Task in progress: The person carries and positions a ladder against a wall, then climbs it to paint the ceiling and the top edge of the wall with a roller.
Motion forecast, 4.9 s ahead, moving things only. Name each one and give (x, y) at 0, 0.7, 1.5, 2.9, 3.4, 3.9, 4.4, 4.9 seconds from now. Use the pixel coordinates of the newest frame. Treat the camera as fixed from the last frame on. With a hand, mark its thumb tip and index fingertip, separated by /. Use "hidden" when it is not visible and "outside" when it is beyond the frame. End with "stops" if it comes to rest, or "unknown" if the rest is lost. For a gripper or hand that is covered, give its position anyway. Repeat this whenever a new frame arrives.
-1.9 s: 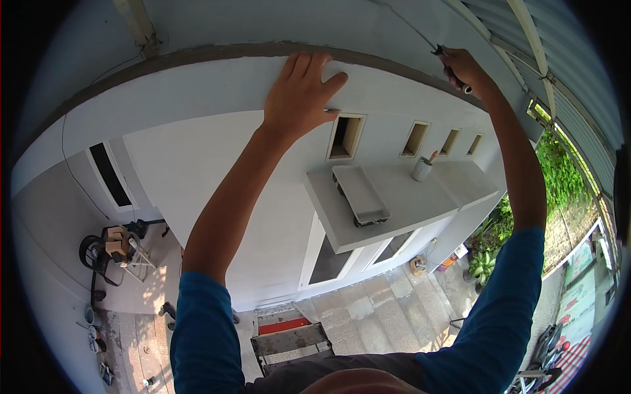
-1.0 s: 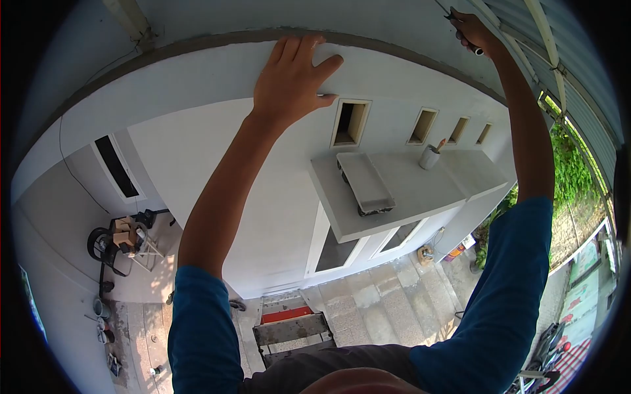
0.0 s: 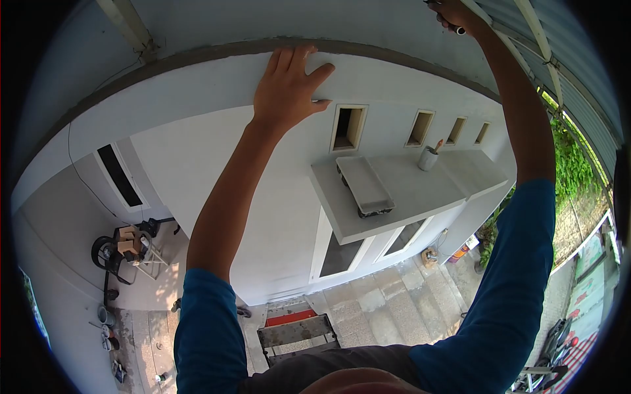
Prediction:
long-handled paint roller: (431, 4) (409, 0) (398, 32) outside outside (370, 30) (366, 44) outside
right hand: (431, 8)/(434, 16) (409, 7)/(407, 10) (425, 51)/(417, 36) (381, 9)/(381, 8) (375, 2)/(380, 7) (396, 43)/(390, 31) (386, 60)/(386, 55) (395, 11)/(395, 12)

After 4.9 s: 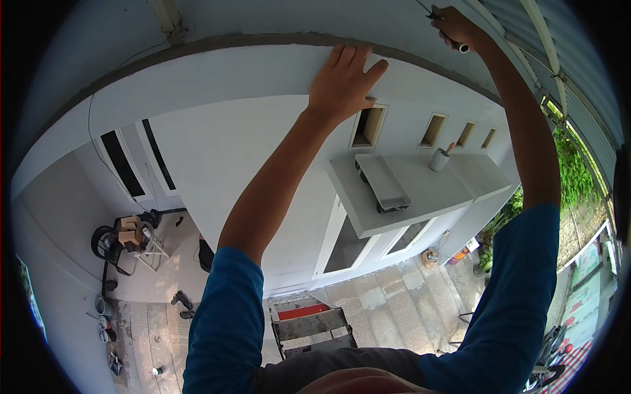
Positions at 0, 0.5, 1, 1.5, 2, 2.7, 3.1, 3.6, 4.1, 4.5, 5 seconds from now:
long-handled paint roller: (429, 12) (424, 11) (415, 59) (419, 16) (402, 12) (403, 10) (401, 35) outside (424, 46) (464, 63) (465, 49)
right hand: (434, 24)/(433, 24) (435, 26)/(432, 16) (443, 76)/(435, 59) (424, 28)/(422, 19) (410, 24)/(407, 12) (414, 25)/(410, 13) (422, 53)/(419, 43) (414, 12)/(417, 15) (449, 69)/(444, 53) (486, 82)/(480, 73) (475, 63)/(473, 63)

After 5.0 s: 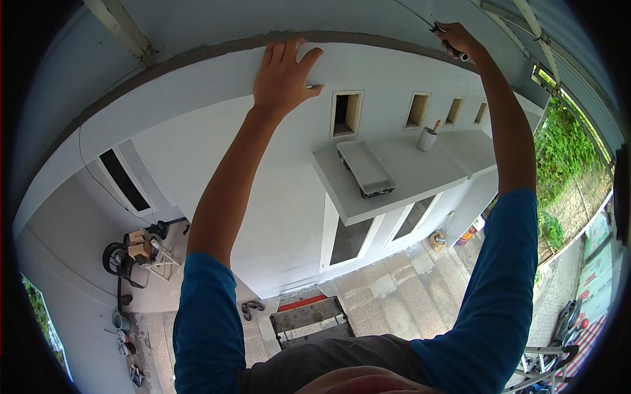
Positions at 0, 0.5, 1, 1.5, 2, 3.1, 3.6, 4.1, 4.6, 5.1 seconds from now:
long-handled paint roller: (422, 19) (424, 46) (445, 75) (444, 123) (423, 213) (340, 222) (338, 220) (338, 217) (342, 221) (345, 222)
left hand: (316, 83)/(318, 53) (317, 82)/(319, 52) (313, 166)/(317, 158) (298, 257)/(299, 250) (314, 272)/(316, 268) (342, 287)/(353, 291) (343, 294)/(350, 285) outside outside outside/(313, 391)
right hand: (435, 32)/(433, 32) (455, 65)/(450, 55) (463, 143)/(467, 120) (414, 238)/(420, 227) (398, 290)/(403, 289) (351, 285)/(356, 278) (356, 280)/(361, 271) (358, 286)/(362, 277) stops

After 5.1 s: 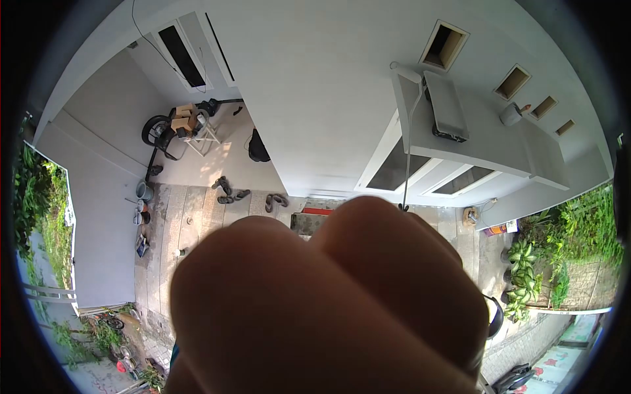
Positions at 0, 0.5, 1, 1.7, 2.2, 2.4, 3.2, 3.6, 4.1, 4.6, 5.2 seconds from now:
long-handled paint roller: (409, 148) (421, 148) (468, 142) (468, 139) (469, 151) (467, 136) (469, 160) (467, 156) (465, 148) (462, 135) (469, 166)
left hand: outside/(363, 382) (377, 286)/(436, 223) (361, 178)/(366, 171) (346, 186)/(351, 181) (348, 188)/(354, 184) (352, 186)/(358, 182) (347, 189)/(353, 184) (349, 188)/(356, 185) (350, 190)/(356, 186) stops
right hand: (395, 221)/(401, 215) (409, 222)/(416, 215) (476, 191)/(478, 185) (477, 181)/(478, 178) (477, 196)/(480, 188) (471, 179)/(476, 172) (474, 210)/(479, 200) (471, 204)/(477, 195) (470, 192)/(477, 181) (464, 174)/(471, 165) (474, 218)/(483, 205)

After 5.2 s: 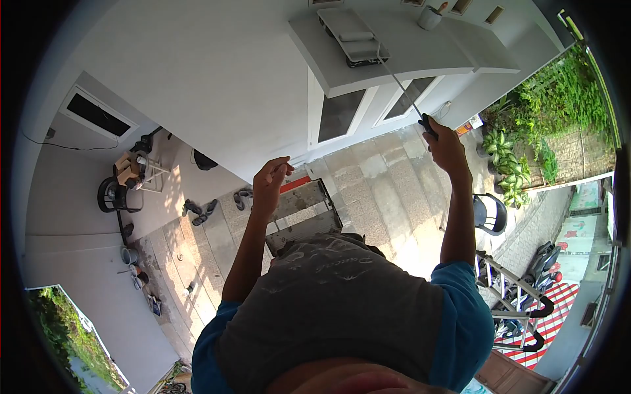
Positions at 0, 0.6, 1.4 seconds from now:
right hand: (426, 134)/(430, 117) (422, 140)/(426, 126) (425, 154)/(430, 137)

